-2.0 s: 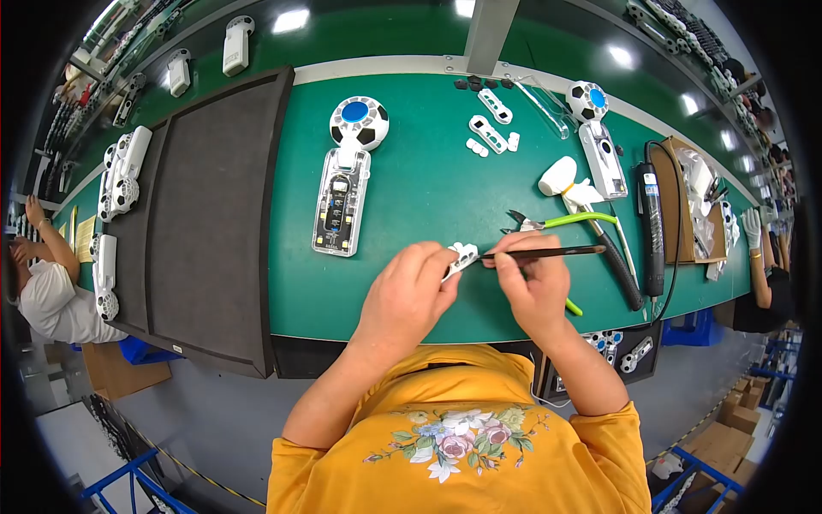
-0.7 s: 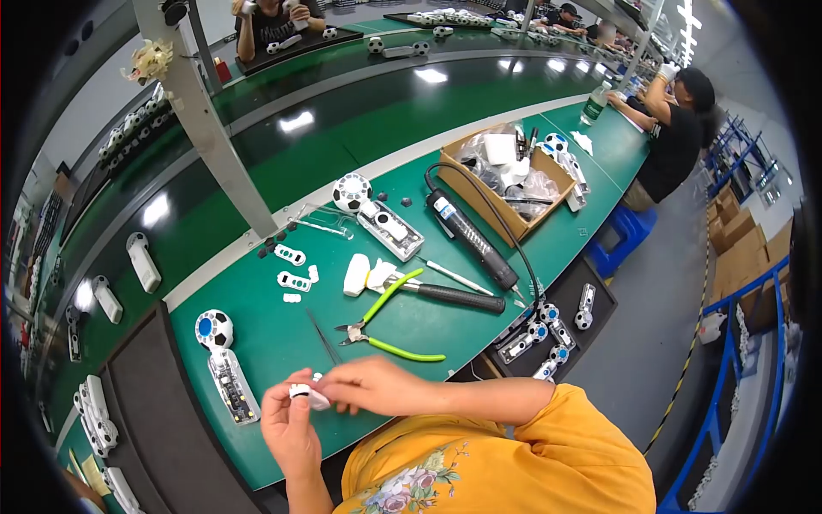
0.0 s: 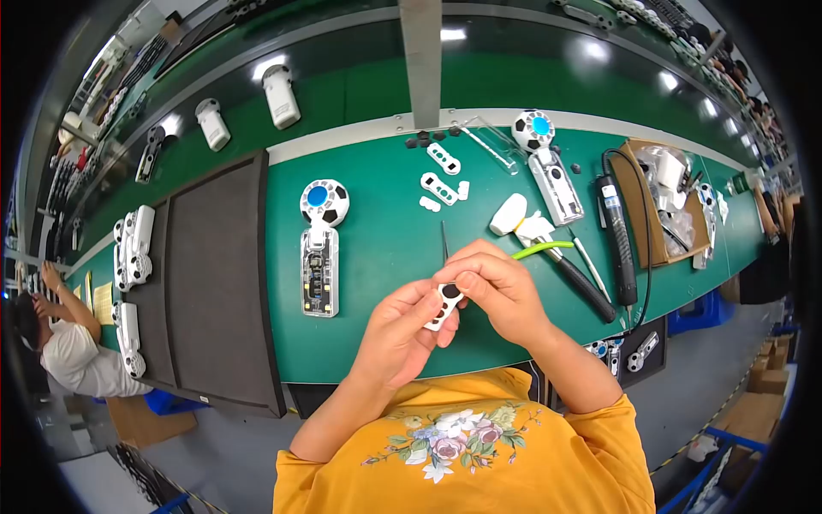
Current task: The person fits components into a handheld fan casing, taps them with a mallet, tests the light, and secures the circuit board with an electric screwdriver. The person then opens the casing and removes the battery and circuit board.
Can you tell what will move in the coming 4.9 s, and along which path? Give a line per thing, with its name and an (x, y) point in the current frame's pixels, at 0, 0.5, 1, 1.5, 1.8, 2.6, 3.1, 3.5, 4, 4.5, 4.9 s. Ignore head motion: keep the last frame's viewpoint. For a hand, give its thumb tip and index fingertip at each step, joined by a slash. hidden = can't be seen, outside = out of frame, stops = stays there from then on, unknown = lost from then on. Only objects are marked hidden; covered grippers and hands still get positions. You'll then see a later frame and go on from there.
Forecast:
white oblong button panel: (443, 307) (436, 294) (422, 289) (358, 276) (353, 281) hidden hidden hidden hidden hidden hidden
white oblong button panel: hidden hidden hidden hidden hidden hidden hidden hidden (661, 233) (688, 222) (439, 355)
small black round pad: (451, 292) (444, 278) (448, 172) (448, 75) (447, 31) hidden hidden hidden hidden hidden hidden
left hand: (433, 286)/(453, 284) (426, 278)/(446, 276) (417, 278)/(429, 273) (342, 264)/(353, 260) (338, 275)/(349, 263) unknown
right hand: (460, 277)/(442, 279) (453, 262)/(446, 251) (437, 285)/(433, 270) (481, 91)/(486, 80) (446, 31)/(455, 19) (552, 137)/(560, 108) (670, 206)/(677, 192) (707, 236)/(706, 230) (664, 249)/(664, 247) (692, 228)/(688, 219) (475, 359)/(464, 347)

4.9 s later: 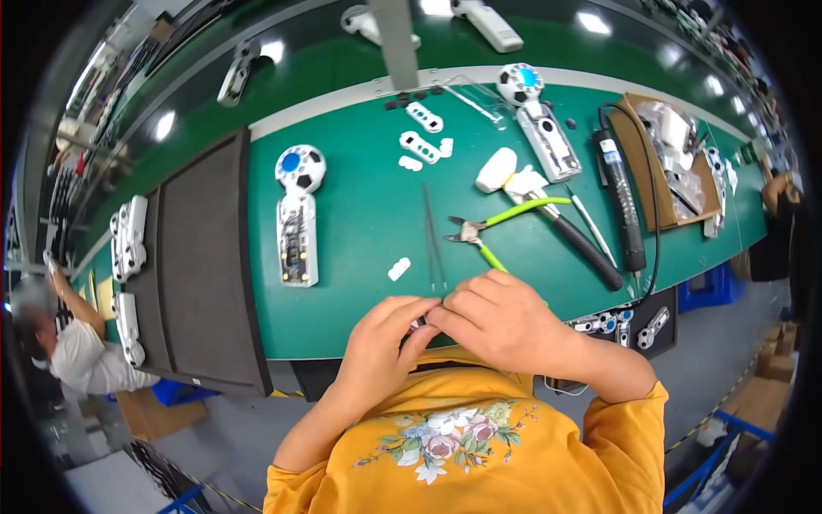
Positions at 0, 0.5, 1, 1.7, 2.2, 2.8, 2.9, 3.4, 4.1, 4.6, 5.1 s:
white oblong button panel: (419, 323) (383, 310) (366, 313) (385, 309) (387, 308) (392, 305) (392, 305) (391, 305) (392, 304) (388, 307) (383, 308)
small white button strip: (399, 269) (392, 277) (383, 329) (394, 308) (394, 307) hidden hidden hidden hidden hidden hidden
left hand: (436, 332)/(436, 300) (382, 323)/(375, 293) (372, 333)/(364, 323) (383, 324)/(371, 297) (380, 325)/(379, 313) (375, 327)/(379, 311) (376, 327)/(380, 311) (375, 329)/(381, 312) (377, 329)/(382, 308) (376, 326)/(378, 312) (380, 324)/(375, 315)
right hand: (462, 328)/(447, 313) (402, 283)/(388, 270) (385, 336)/(371, 320) (402, 312)/(401, 303) (404, 302)/(400, 301) (419, 332)/(402, 322) (419, 332)/(402, 322) (414, 341)/(399, 326) (415, 341)/(399, 324) (401, 302)/(391, 289) (391, 304)/(387, 300)

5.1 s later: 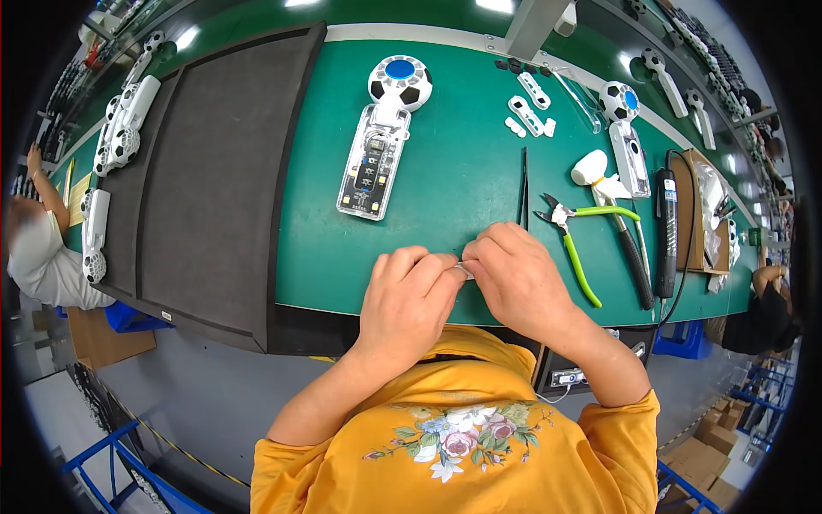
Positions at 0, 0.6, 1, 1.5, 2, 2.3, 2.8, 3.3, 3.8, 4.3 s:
white oblong button panel: (462, 269) (477, 271) (479, 274) (481, 274) (490, 281) (487, 280) (503, 288) (529, 278) (521, 259) (527, 234)
left hand: (454, 286)/(458, 275) (455, 285)/(461, 276) (462, 285)/(471, 276) (467, 286)/(475, 275) (480, 272)/(481, 271) (477, 267)/(477, 265) (479, 277)/(480, 275) (518, 263)/(513, 241) (520, 236)/(514, 228) (441, 214)/(435, 165)
right hand: (477, 266)/(477, 261) (493, 275)/(491, 258) (494, 289)/(492, 266) (497, 288)/(494, 270) (508, 289)/(510, 267) (508, 288)/(512, 272) (530, 307)/(526, 260) (566, 290)/(515, 237) (547, 285)/(514, 222) (550, 270)/(520, 196)

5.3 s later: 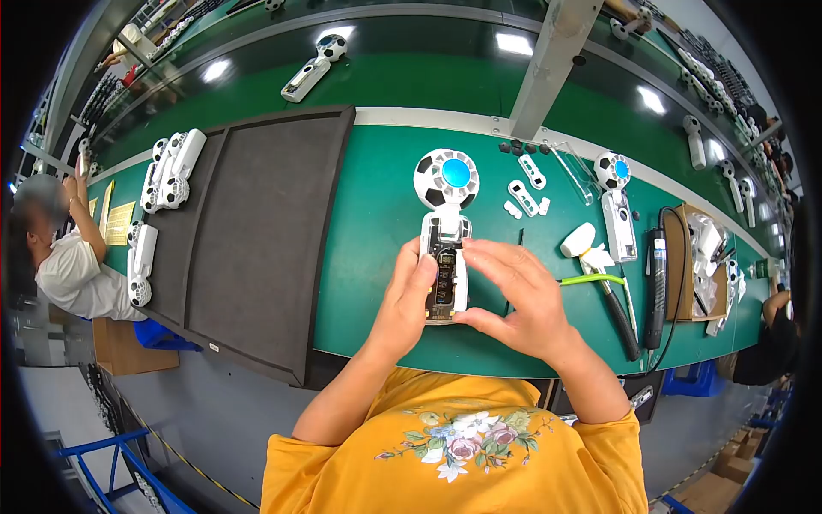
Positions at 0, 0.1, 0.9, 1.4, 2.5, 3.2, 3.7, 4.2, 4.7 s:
soccer-ball handheld fan: (444, 242) (444, 242) (444, 240) (449, 244) (466, 258) (430, 271) stops
white oblong button panel: (460, 281) (460, 284) (485, 285) (461, 288) (472, 283) (427, 295) (429, 284) stops
white-headed mallet with black handle: (604, 285) (604, 285) (604, 285) (604, 285) (604, 285) (604, 285) (604, 285) (605, 282) (676, 249)
left hand: (425, 255)/(442, 240) (415, 252)/(444, 239) (417, 255)/(440, 236) (425, 264)/(443, 242) (476, 298)/(462, 254) (427, 317)/(409, 274) (441, 337)/(436, 307) (436, 335)/(432, 307) (436, 337)/(428, 308)
right hand: (459, 318)/(469, 254) (460, 321)/(471, 258) (479, 323)/(499, 261) (464, 323)/(470, 268) (482, 323)/(482, 266) (447, 322)/(432, 272) (451, 316)/(436, 266) (616, 308)/(622, 294) (674, 271)/(683, 257)

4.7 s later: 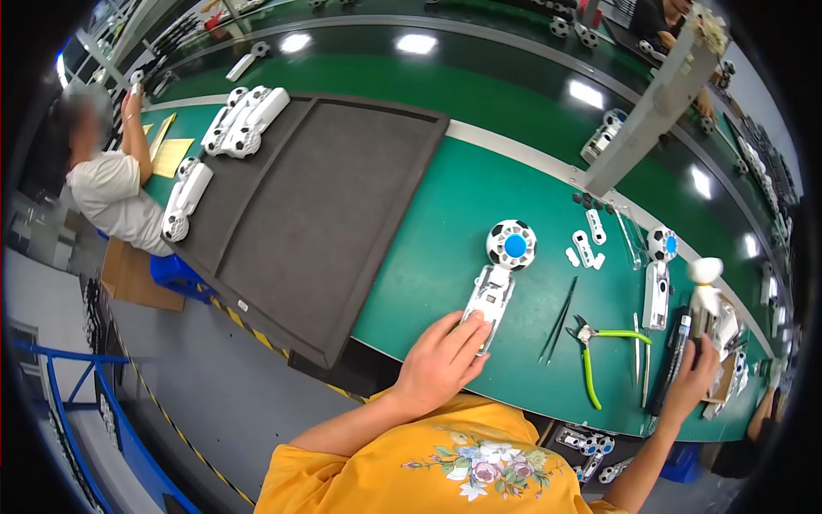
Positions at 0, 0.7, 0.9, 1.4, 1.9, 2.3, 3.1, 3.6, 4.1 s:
soccer-ball handheld fan: (496, 288) (495, 283) (495, 272) (495, 267) (497, 267) (494, 270) (497, 271) stops
white oblong button panel: (489, 303) (487, 299) (486, 286) stops
white-headed mallet with black handle: (700, 328) (550, 342) (544, 331) (551, 326) (540, 329) (551, 332) (535, 334) (624, 317) (552, 350)
left hand: (482, 355)/(486, 325) (479, 348)/(485, 319) (471, 332)/(483, 301) (470, 333)/(480, 307) (471, 332)/(481, 308) (469, 331)/(478, 309) (471, 332)/(478, 312) (472, 334)/(469, 290) (473, 333)/(463, 290)
right hand: (695, 346)/(705, 334) (559, 365)/(553, 327) (550, 355)/(549, 314) (550, 349)/(553, 306) (553, 358)/(540, 318) (559, 352)/(561, 314) (553, 359)/(542, 324) (630, 342)/(635, 315) (568, 369)/(559, 338)

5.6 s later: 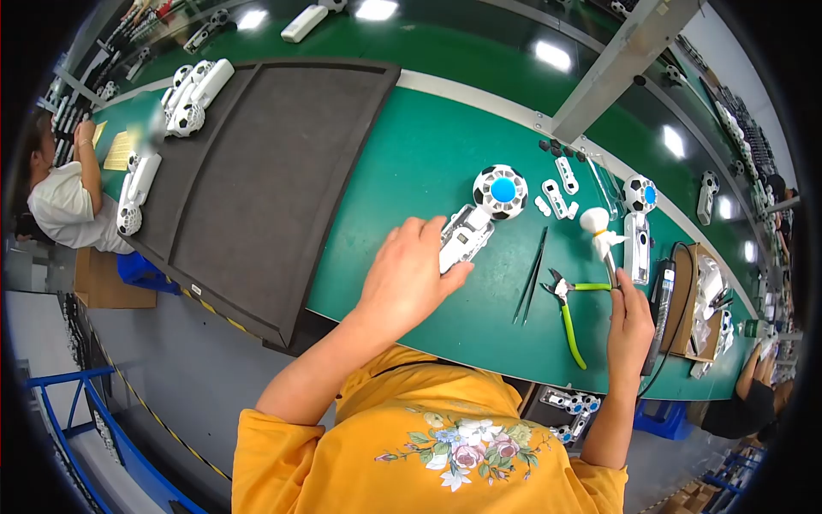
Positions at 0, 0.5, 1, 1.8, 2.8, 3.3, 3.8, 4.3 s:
soccer-ball handheld fan: (473, 224) (494, 215) (546, 178) (532, 193) (537, 204) (533, 196) (526, 200) (524, 203)
white oblong button panel: (457, 244) (485, 236) (538, 195) (525, 220) (530, 228) (527, 218) (520, 224) (517, 231)
white-headed mallet with black handle: (613, 272) (613, 291) (624, 266) stops
left hand: (464, 269)/(438, 216) (508, 255)/(486, 224) (543, 218)/(526, 164) (520, 224)/(518, 190) (520, 239)/(518, 194) (534, 242)/(532, 192) (515, 246)/(515, 193) (512, 237)/(510, 202)
right hand: (620, 295)/(623, 273) (614, 304)/(624, 280) (560, 202)/(555, 177) (545, 211)/(545, 182) (549, 222)/(555, 197) (552, 211)/(547, 190) (536, 219)/(542, 186) (536, 223)/(539, 188)

